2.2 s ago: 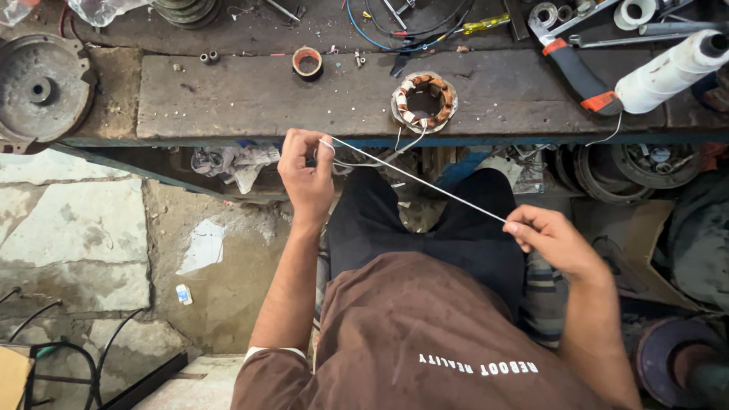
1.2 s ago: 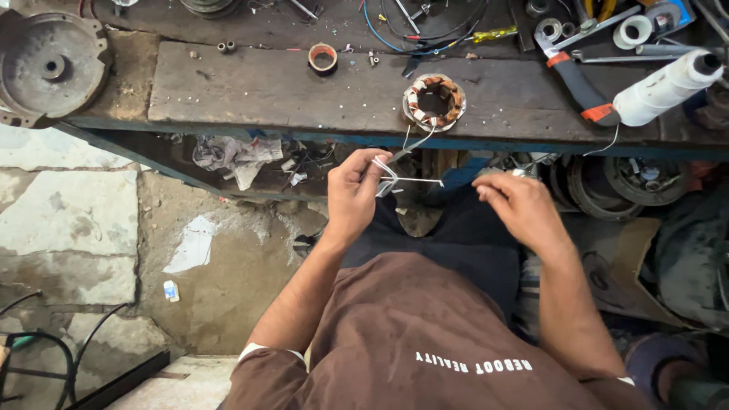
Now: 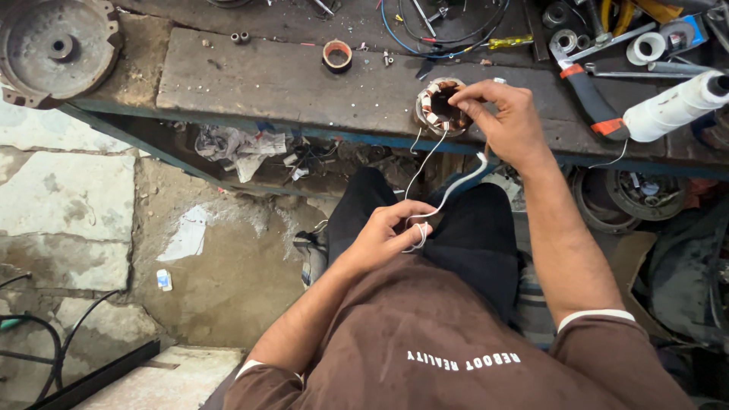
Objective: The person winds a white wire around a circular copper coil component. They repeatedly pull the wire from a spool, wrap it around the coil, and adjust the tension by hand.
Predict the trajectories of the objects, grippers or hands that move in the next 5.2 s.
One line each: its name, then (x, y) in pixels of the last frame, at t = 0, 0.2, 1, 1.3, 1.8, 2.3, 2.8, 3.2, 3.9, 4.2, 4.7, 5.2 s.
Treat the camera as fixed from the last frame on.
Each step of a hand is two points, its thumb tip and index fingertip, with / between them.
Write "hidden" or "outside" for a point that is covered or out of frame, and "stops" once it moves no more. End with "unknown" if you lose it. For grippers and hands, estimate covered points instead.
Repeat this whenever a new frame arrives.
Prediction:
white binding thread: (433, 212) (428, 209) (426, 203) (421, 204) (409, 195) (425, 151) (402, 158) (392, 172) (396, 176) (395, 183) (412, 172) (412, 166)
left hand: (427, 229)/(433, 212) (427, 229)/(433, 215) (421, 217)/(424, 207) (417, 218)/(421, 209) (402, 207)/(405, 200) (440, 167)/(425, 157) (446, 147)/(434, 145) (440, 149)/(431, 153) (434, 146)/(425, 150) (434, 157)/(422, 165) (424, 160)/(418, 161) (421, 155)/(413, 160)
right hand: (460, 103)/(457, 96) (465, 105)/(459, 99) (452, 102)/(446, 96) (457, 101)/(450, 96) (466, 93)/(460, 88) (466, 113)/(457, 107) (455, 124)/(446, 114) (459, 123)/(449, 115) (455, 125)/(446, 114) (455, 124)/(446, 112) (467, 90)/(465, 79) (447, 93)/(443, 83)

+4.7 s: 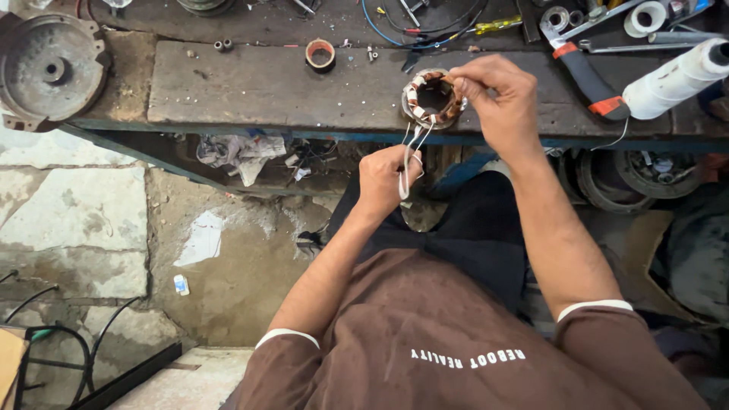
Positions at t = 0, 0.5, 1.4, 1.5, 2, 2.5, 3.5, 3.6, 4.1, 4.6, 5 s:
white binding thread: (407, 171) (406, 164) (406, 150) (416, 144) (369, 165) (371, 110) (360, 105) (361, 108) (384, 106) (383, 163) (392, 153)
left hand: (419, 157)/(413, 158) (416, 152)/(408, 157) (416, 149)/(409, 157) (416, 149)/(408, 155) (366, 157)/(362, 153) (361, 68)/(356, 55) (374, 57)/(366, 62) (379, 59)/(370, 58) (405, 95)/(408, 83) (378, 184)/(374, 184) (380, 173)/(376, 170)
right hand: (455, 84)/(453, 73) (436, 88)/(431, 78) (429, 91)/(424, 85) (430, 89)/(423, 86) (436, 100)/(435, 92) (443, 99)/(442, 94) (452, 108)/(460, 91) (443, 123)/(452, 103) (474, 149)/(474, 144) (630, 240)/(635, 241) (502, 180)/(507, 169)

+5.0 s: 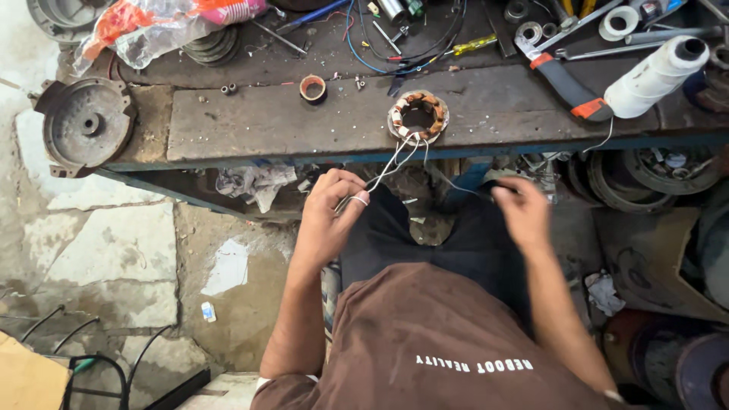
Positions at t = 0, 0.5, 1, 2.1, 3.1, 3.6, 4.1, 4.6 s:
white binding thread: (385, 175) (370, 182) (370, 174) (505, 198) (483, 186) (492, 183) (499, 208) (494, 206)
left hand: (366, 196)/(363, 194) (339, 205)/(339, 206) (323, 204)/(330, 214) (388, 94)/(398, 64) (432, 155)/(435, 91) (434, 191)/(437, 158) (392, 159)/(389, 143) (410, 148)/(408, 134)
right hand: (502, 192)/(508, 182) (441, 167)/(448, 162) (442, 167)/(439, 180) (656, 257)/(661, 262) (526, 215)/(526, 234) (556, 218)/(558, 240) (563, 244)/(563, 265) (551, 245)/(555, 263)

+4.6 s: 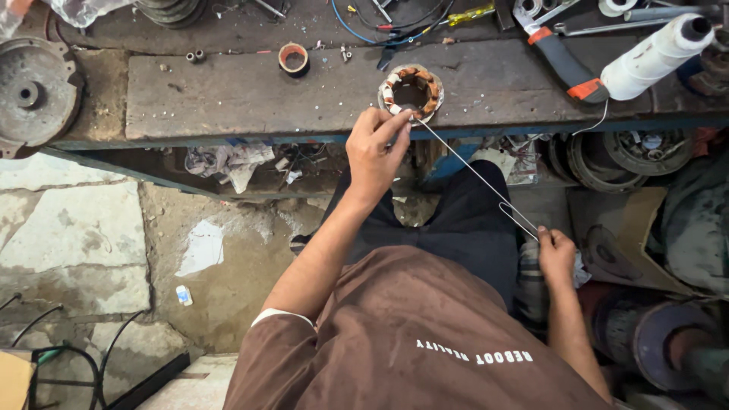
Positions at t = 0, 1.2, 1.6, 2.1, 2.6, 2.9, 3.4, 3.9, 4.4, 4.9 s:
white binding thread: (484, 182) (470, 206) (474, 206) (450, 174) (432, 181) (405, 185) (420, 190) (389, 183) (417, 177) (393, 174)
left hand: (407, 125)/(406, 109) (415, 134)/(411, 103) (413, 127)/(412, 103) (460, 216)/(459, 176) (459, 238)/(462, 194) (462, 234)/(464, 214) (453, 227)/(454, 220) (300, 147)/(302, 149) (438, 214)/(440, 207) (340, 157)/(342, 164)
right hand: (540, 222)/(543, 239) (544, 262)/(551, 280) (541, 256)/(548, 274) (488, 248)/(487, 253) (469, 229)/(468, 231) (469, 220)/(469, 225) (458, 224)/(456, 224) (494, 209)/(497, 205) (448, 213)/(449, 207) (471, 210)/(471, 204)

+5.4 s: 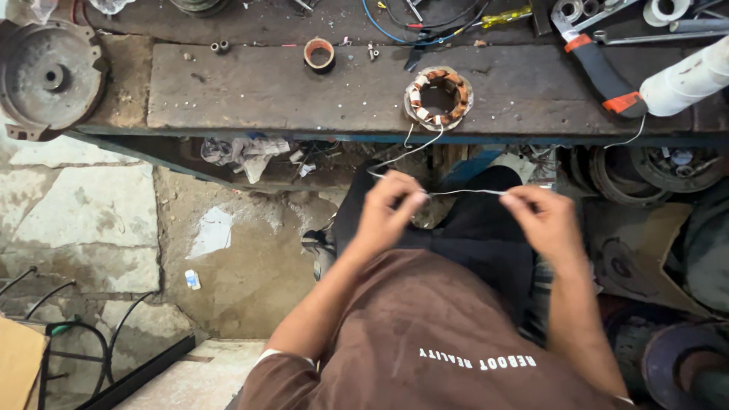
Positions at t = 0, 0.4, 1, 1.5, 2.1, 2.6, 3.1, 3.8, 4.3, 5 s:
white binding thread: (410, 182) (430, 174) (410, 183) (415, 147) (390, 147) (372, 147) (372, 150) (372, 150) (389, 157) (412, 123)
left hand: (418, 193)/(414, 193) (455, 197)/(457, 201) (388, 155)/(355, 128) (413, 159)/(406, 171) (392, 146)/(386, 144) (360, 105)/(361, 111) (355, 94)/(359, 105) (360, 92)/(359, 97) (384, 149)/(387, 149) (324, 181)/(331, 93)
right hand: (508, 197)/(509, 193) (465, 198)/(465, 193) (495, 186)/(490, 182) (463, 172)/(461, 161) (474, 70)/(475, 54) (450, 84)/(444, 75) (436, 94)/(427, 85) (439, 98)/(440, 87) (450, 119)/(457, 123) (642, 262)/(645, 267)

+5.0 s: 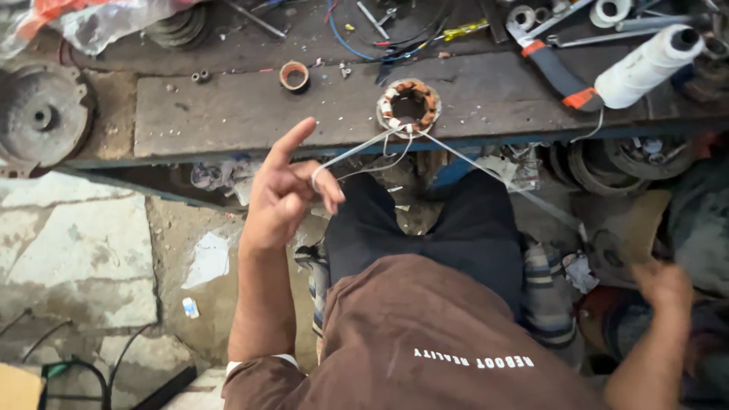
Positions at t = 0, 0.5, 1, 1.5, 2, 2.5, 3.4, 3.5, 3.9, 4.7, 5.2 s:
white binding thread: (393, 142) (430, 144) (441, 146) (462, 183) (415, 194) (445, 176) (492, 217) (421, 174) (497, 220) (478, 186) (476, 191)
left hand: (307, 197)/(311, 118) (431, 105)/outside unknown
right hand: (626, 262)/(630, 268) (478, 195)/(475, 182) (526, 204)/(522, 212) (554, 200)/(570, 200) (477, 197)/(477, 209) (447, 198)/(458, 171) (417, 158)/(417, 163) (423, 162)/(423, 170) (410, 155)/(409, 161) (515, 205)/(511, 222) (523, 206)/(518, 219)

